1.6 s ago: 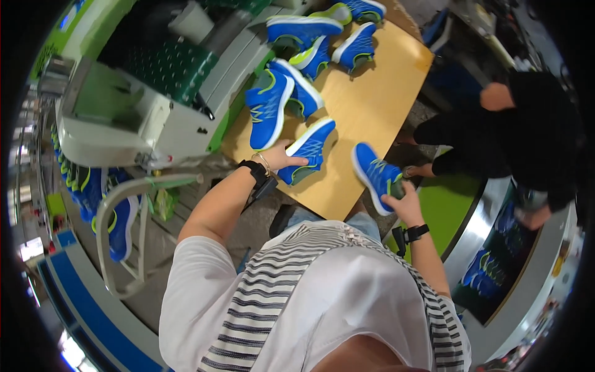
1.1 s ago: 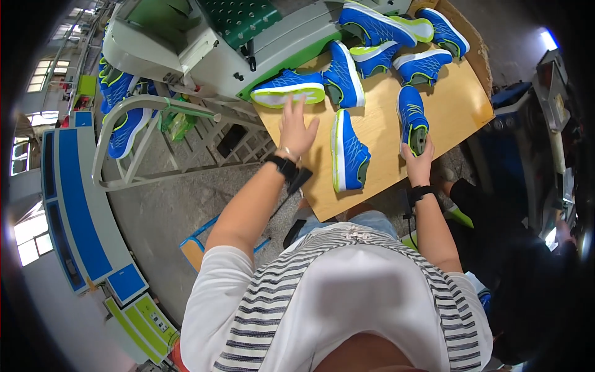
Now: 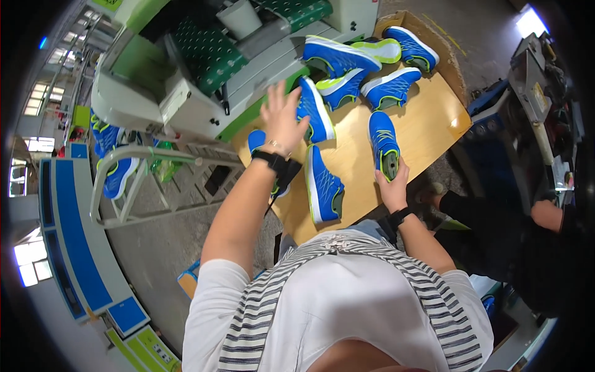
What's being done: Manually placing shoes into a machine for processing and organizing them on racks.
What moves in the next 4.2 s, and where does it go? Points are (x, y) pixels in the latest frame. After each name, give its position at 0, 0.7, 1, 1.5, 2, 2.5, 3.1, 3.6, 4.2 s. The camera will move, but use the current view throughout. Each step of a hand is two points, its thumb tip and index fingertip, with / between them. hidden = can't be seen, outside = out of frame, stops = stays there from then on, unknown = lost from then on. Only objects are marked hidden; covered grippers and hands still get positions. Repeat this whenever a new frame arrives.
blue sneaker with lime trim: (384, 144) (377, 140) (279, 2) outside stops
blue sneaker with lime trim: (259, 147) (259, 147) (259, 147) (259, 147) (267, 164) (262, 160) stops
blue sneaker with lime trim: (339, 56) (281, 51) (194, 42) (199, 36) stops
blue sneaker with lime trim: (390, 86) (390, 86) (390, 86) (390, 86) (390, 86) (390, 86) (387, 83) (352, 82) outside
blue sneaker with lime trim: hidden hidden hidden (373, 98) (360, 112) (378, 143) (355, 160) (200, 65) (190, 46)
left hand: (300, 118)/(297, 89) (276, 63)/(273, 52) (200, 35)/(198, 42) (269, 121)/(249, 94) (287, 204)/(278, 181) (321, 188)/(316, 166) (346, 166)/(349, 149) (203, 66)/(189, 54) (255, 165)/(238, 144)
right hand: (379, 173)/(400, 157) (381, 162)/(396, 147) (314, 20)/outside (290, 135)/(282, 124) (364, 129)/(383, 101) (406, 136)/(411, 121) (383, 84)/(391, 94) (365, 91)/(378, 75) (311, 86)/(312, 54)

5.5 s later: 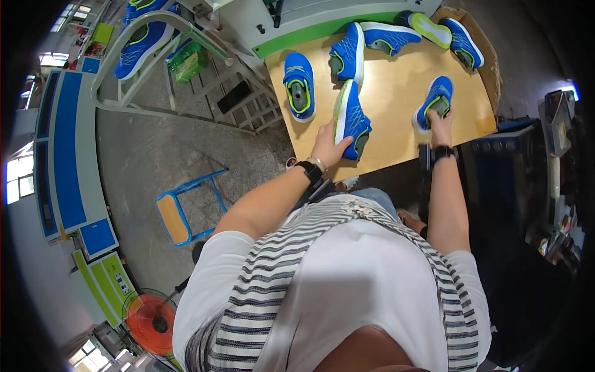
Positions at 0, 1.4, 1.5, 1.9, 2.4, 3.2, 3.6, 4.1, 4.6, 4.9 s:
blue sneaker with lime trim: (351, 121) (357, 127) (357, 127) (357, 127) (357, 127) (357, 127) (357, 127) (350, 123) (375, 156) (396, 171)
blue sneaker with lime trim: (349, 54) (332, 58) (336, 59) (331, 50) stops
blue sneaker with lime trim: (433, 103) (400, 117) (400, 117) (400, 117) (446, 130) (451, 72) outside hidden hidden hidden
blue sneaker with lime trim: hidden hidden hidden (442, 31) (442, 31) (378, 9) outside outside outside outside
left hand: (349, 139)/(333, 118) (345, 67)/(317, 47) (335, 64)/(313, 39) (328, 83)/(319, 60) (394, 73)/(400, 41) (350, 30)/(370, 42) outside (277, 76)/(280, 76) (341, 87)/(341, 83) (391, 68)/(379, 50)
right hand: (430, 109)/(445, 103) (392, 144)/(412, 123) (392, 143)/(412, 121) (391, 144)/(411, 127) (428, 149)/(449, 148) (440, 103)/(458, 99) outside (361, 154)/(361, 117) (392, 179)/(396, 146) (408, 196)/(418, 165)

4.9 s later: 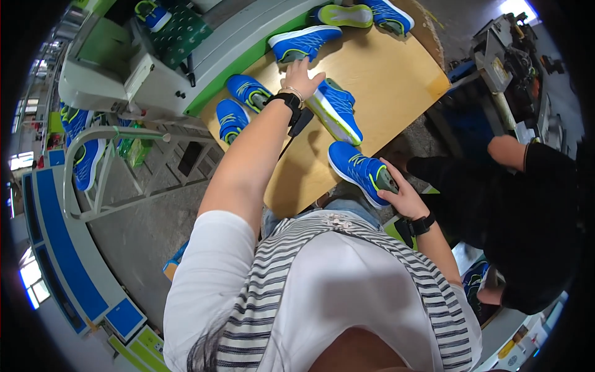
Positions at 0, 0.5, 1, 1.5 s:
blue sneaker with lime trim: (362, 173) (378, 152) outside outside
blue sneaker with lime trim: (333, 110) (340, 111) (165, 17) (175, 19)
left hand: (322, 73)/(305, 59) (328, 115)/(326, 108) (179, 18)/(149, 25) (240, 116)/(232, 98)
right hand: (379, 196)/(380, 162) (389, 171)/(399, 147) outside (313, 48)/(315, 39)

